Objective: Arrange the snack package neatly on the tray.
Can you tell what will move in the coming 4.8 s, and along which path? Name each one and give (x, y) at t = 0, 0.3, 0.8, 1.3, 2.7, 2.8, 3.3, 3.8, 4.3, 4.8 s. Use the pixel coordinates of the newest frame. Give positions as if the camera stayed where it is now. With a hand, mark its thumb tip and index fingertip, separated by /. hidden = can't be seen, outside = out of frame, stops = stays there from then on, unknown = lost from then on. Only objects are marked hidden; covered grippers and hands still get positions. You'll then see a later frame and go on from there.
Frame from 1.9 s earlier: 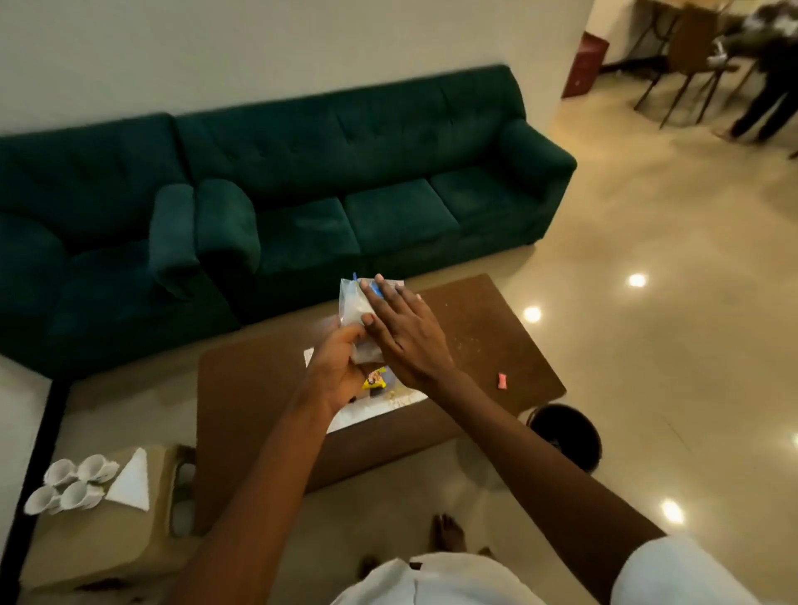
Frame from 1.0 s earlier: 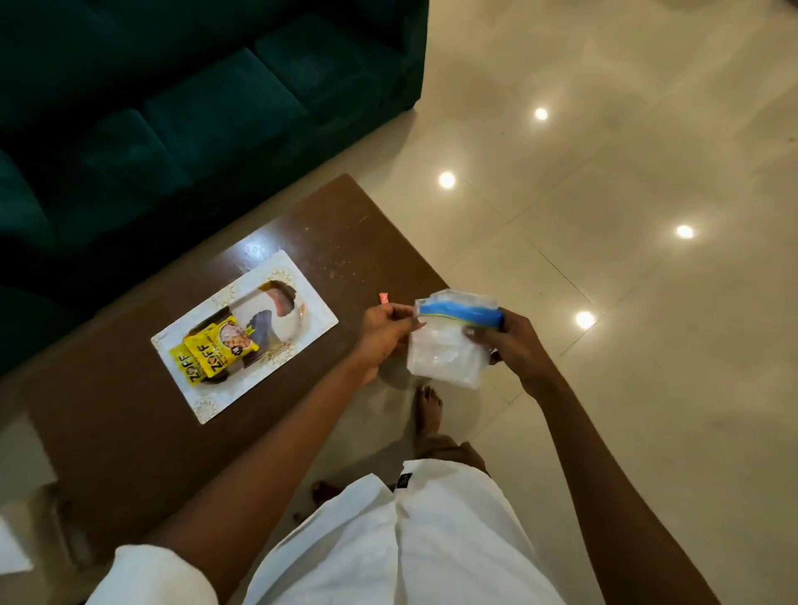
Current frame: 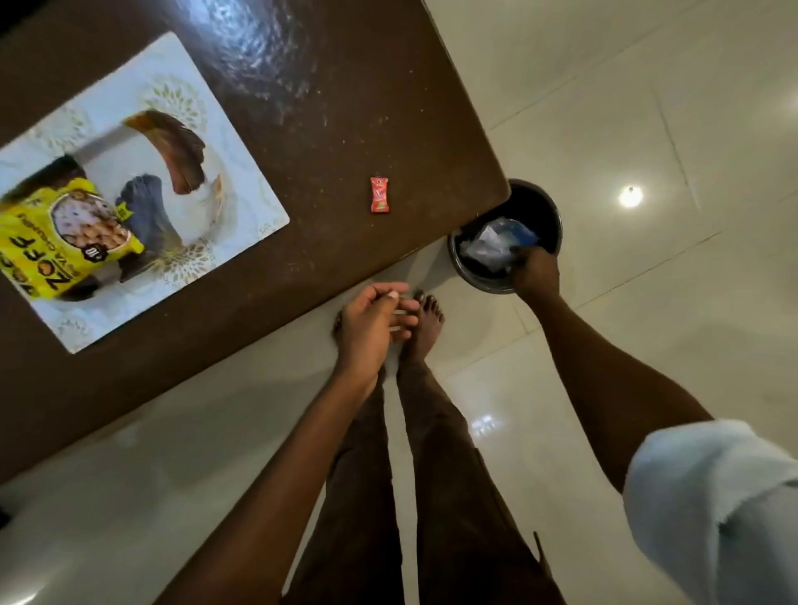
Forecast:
yellow snack packet: (72, 234) (72, 234) (72, 234) (72, 234) (48, 243) (49, 240) (35, 257) (7, 248) outside (41, 278)
yellow snack packet: (17, 264) (17, 264) (17, 264) (17, 264) (17, 264) (17, 264) (17, 264) (0, 210) (3, 200) (25, 213)
left hand: (390, 300)/(404, 294) (356, 307)/(373, 301) outside/(29, 479) outside (7, 252)/(19, 256) (20, 252)/(29, 257) outside/(8, 276) outside outside (7, 286)/(15, 287)
right hand: (510, 265)/(518, 258) (479, 309)/(472, 302) (34, 474)/(39, 453) outside (53, 222)/(91, 219) (45, 225)/(79, 227) (20, 251)/(57, 237) (2, 241)/(43, 227) (8, 222)/(8, 210) (69, 265)/(97, 259)

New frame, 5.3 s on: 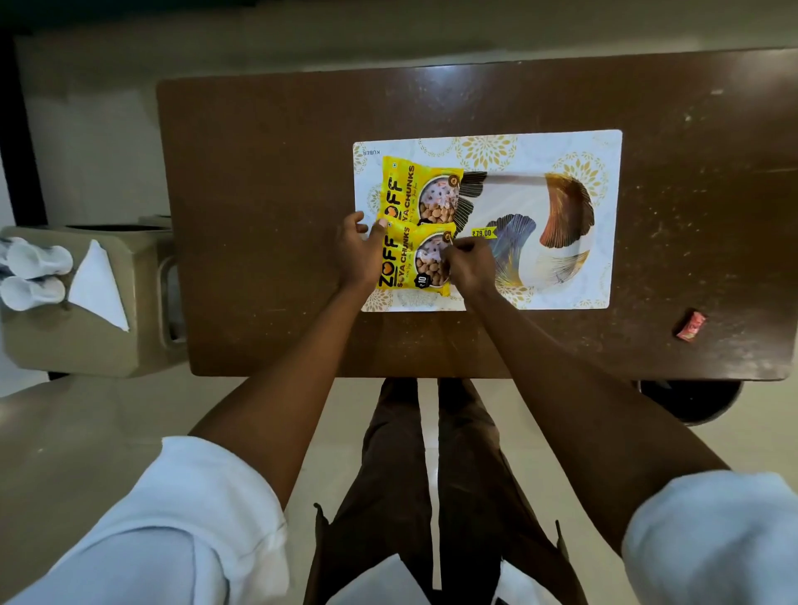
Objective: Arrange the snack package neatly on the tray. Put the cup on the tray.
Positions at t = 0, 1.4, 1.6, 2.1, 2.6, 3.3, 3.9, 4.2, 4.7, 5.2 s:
small white cup: (29, 293) (29, 293) (29, 293) (29, 293) (29, 293) (29, 293) (29, 293) (29, 293) (21, 291) outside
small white cup: (36, 259) (36, 259) (36, 259) (36, 259) (36, 259) (36, 259) (36, 259) (36, 259) (30, 263) outside
left hand: (380, 219)/(367, 221) (355, 182)/(352, 196) (344, 126)/(340, 149) unknown
right hand: (447, 245)/(453, 250) (485, 195)/(492, 194) (517, 91)/(525, 110) unknown

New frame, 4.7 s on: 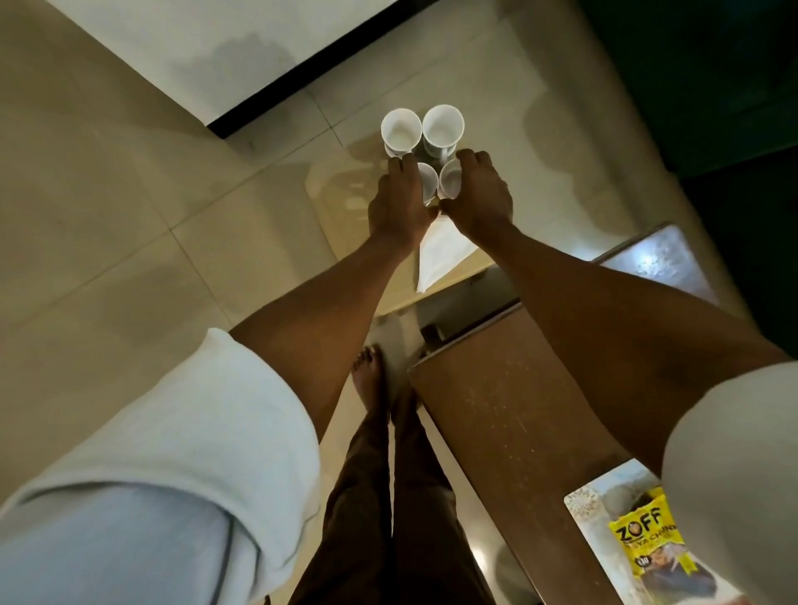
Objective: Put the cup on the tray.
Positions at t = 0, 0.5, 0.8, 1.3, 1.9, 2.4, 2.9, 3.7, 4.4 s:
small white cup: (421, 183) (433, 175) (632, 150) hidden hidden hidden outside (764, 592) outside
small white cup: (455, 180) (476, 177) (724, 201) hidden hidden hidden outside outside outside
left hand: (441, 211)/(413, 165) (454, 204)/(429, 152) (679, 219)/(674, 100) unknown
right hand: (438, 210)/(459, 162) (446, 206)/(480, 159) (676, 229)/(783, 139) unknown

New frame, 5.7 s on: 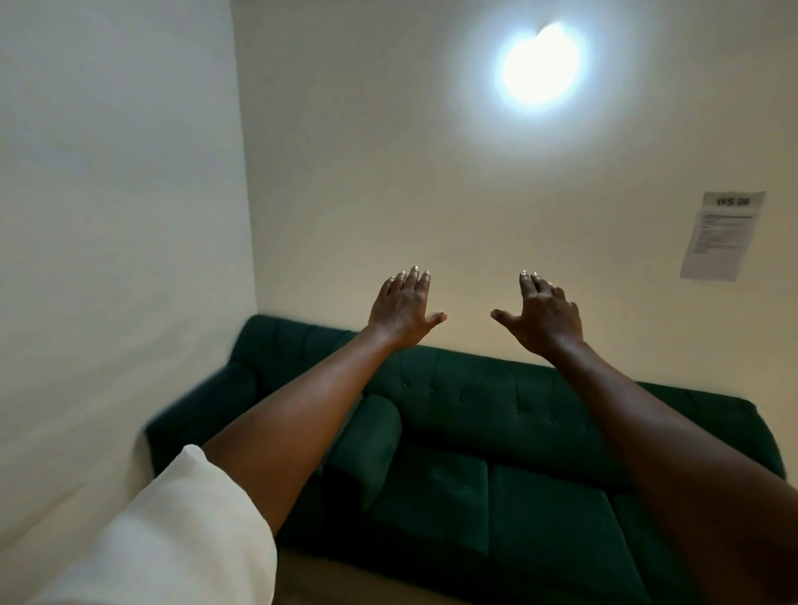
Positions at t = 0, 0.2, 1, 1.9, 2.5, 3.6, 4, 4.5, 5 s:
small white cup: outside outside outside outside outside (33, 505) (127, 390) (311, 359) (409, 355)
small white cup: outside outside outside outside outside (52, 506) (166, 384) (377, 348) (468, 354)
left hand: (440, 312)/(420, 271) (389, 332)/(367, 289) outside outside outside (52, 511)/(42, 489) (137, 404)/(142, 382) (321, 381)/(318, 349) (420, 374)/(414, 338)
right hand: (491, 311)/(524, 273) (446, 316)/(477, 276) outside/(22, 417) outside/(16, 599) outside (38, 518)/(61, 479) (166, 385)/(175, 360) (364, 365)/(375, 324) (460, 365)/(473, 334)

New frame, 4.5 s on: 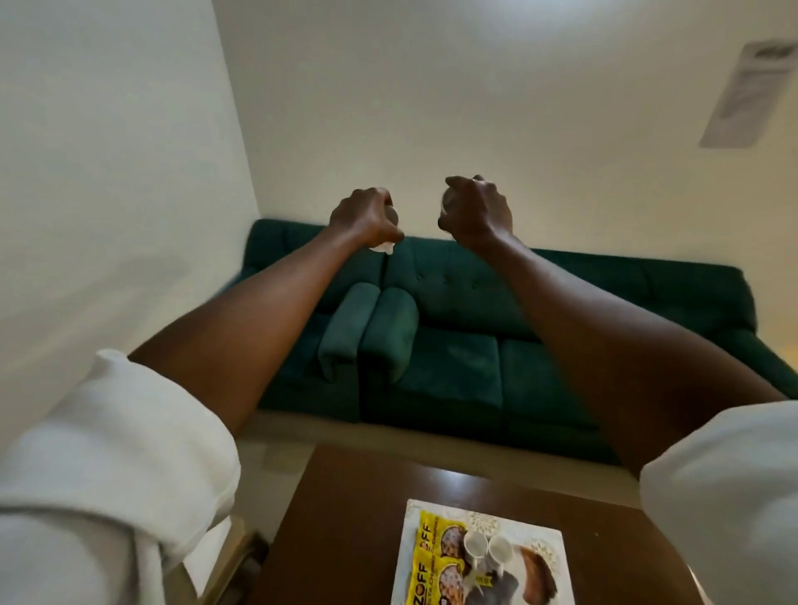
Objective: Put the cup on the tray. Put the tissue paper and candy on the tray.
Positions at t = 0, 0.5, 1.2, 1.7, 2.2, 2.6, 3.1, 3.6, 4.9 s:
small white cup: (388, 222) (478, 214) (485, 448) (484, 570) (480, 587) stops
small white cup: (451, 206) (536, 207) (516, 449) (510, 581) (500, 590) stops
left hand: (402, 240)/(390, 213) (491, 229)/(481, 198) (495, 466)/(482, 441) (493, 591)/(479, 561) outside/(478, 575) (489, 603)/(475, 569) outside/(470, 564) (460, 445)/(447, 420) (28, 383)/outside
right hand: (443, 222)/(447, 183) (530, 217)/(541, 188) (508, 460)/(516, 439) (497, 585)/(516, 570) (490, 597)/(506, 577) (487, 597)/(507, 575) (487, 591)/(513, 568) (469, 442)/(484, 412) (78, 356)/(96, 313)

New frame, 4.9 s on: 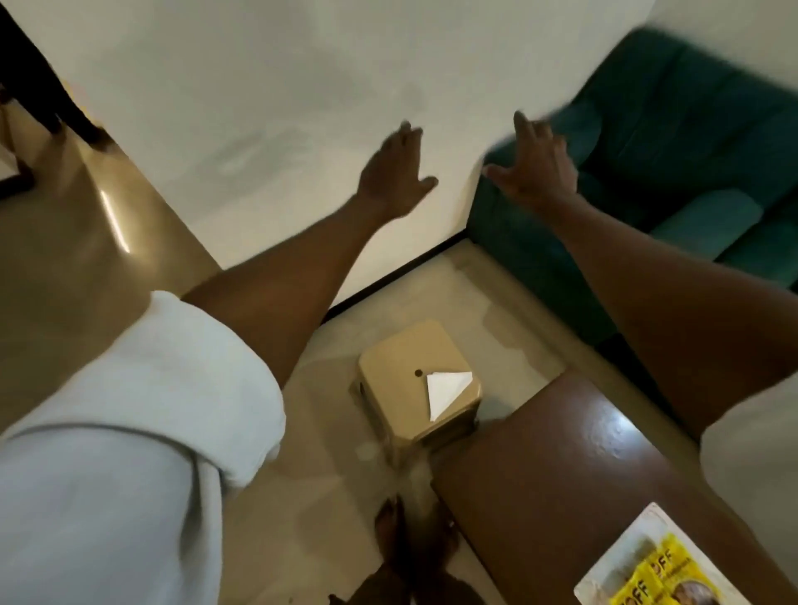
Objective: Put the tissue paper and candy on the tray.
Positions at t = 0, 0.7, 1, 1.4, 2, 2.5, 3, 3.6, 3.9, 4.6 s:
folded white tissue paper: (445, 390) (445, 390) (442, 391) (447, 398) (528, 320) outside hidden hidden hidden outside
left hand: (431, 190)/(409, 144) (440, 391)/(430, 369) (438, 403)/(434, 379) (446, 404)/(446, 373) (539, 309)/(532, 300) outside unknown
right hand: (483, 180)/(520, 127) (449, 381)/(458, 359) (450, 399)/(455, 376) (460, 394)/(458, 385) (543, 302)/(555, 294) outside unknown

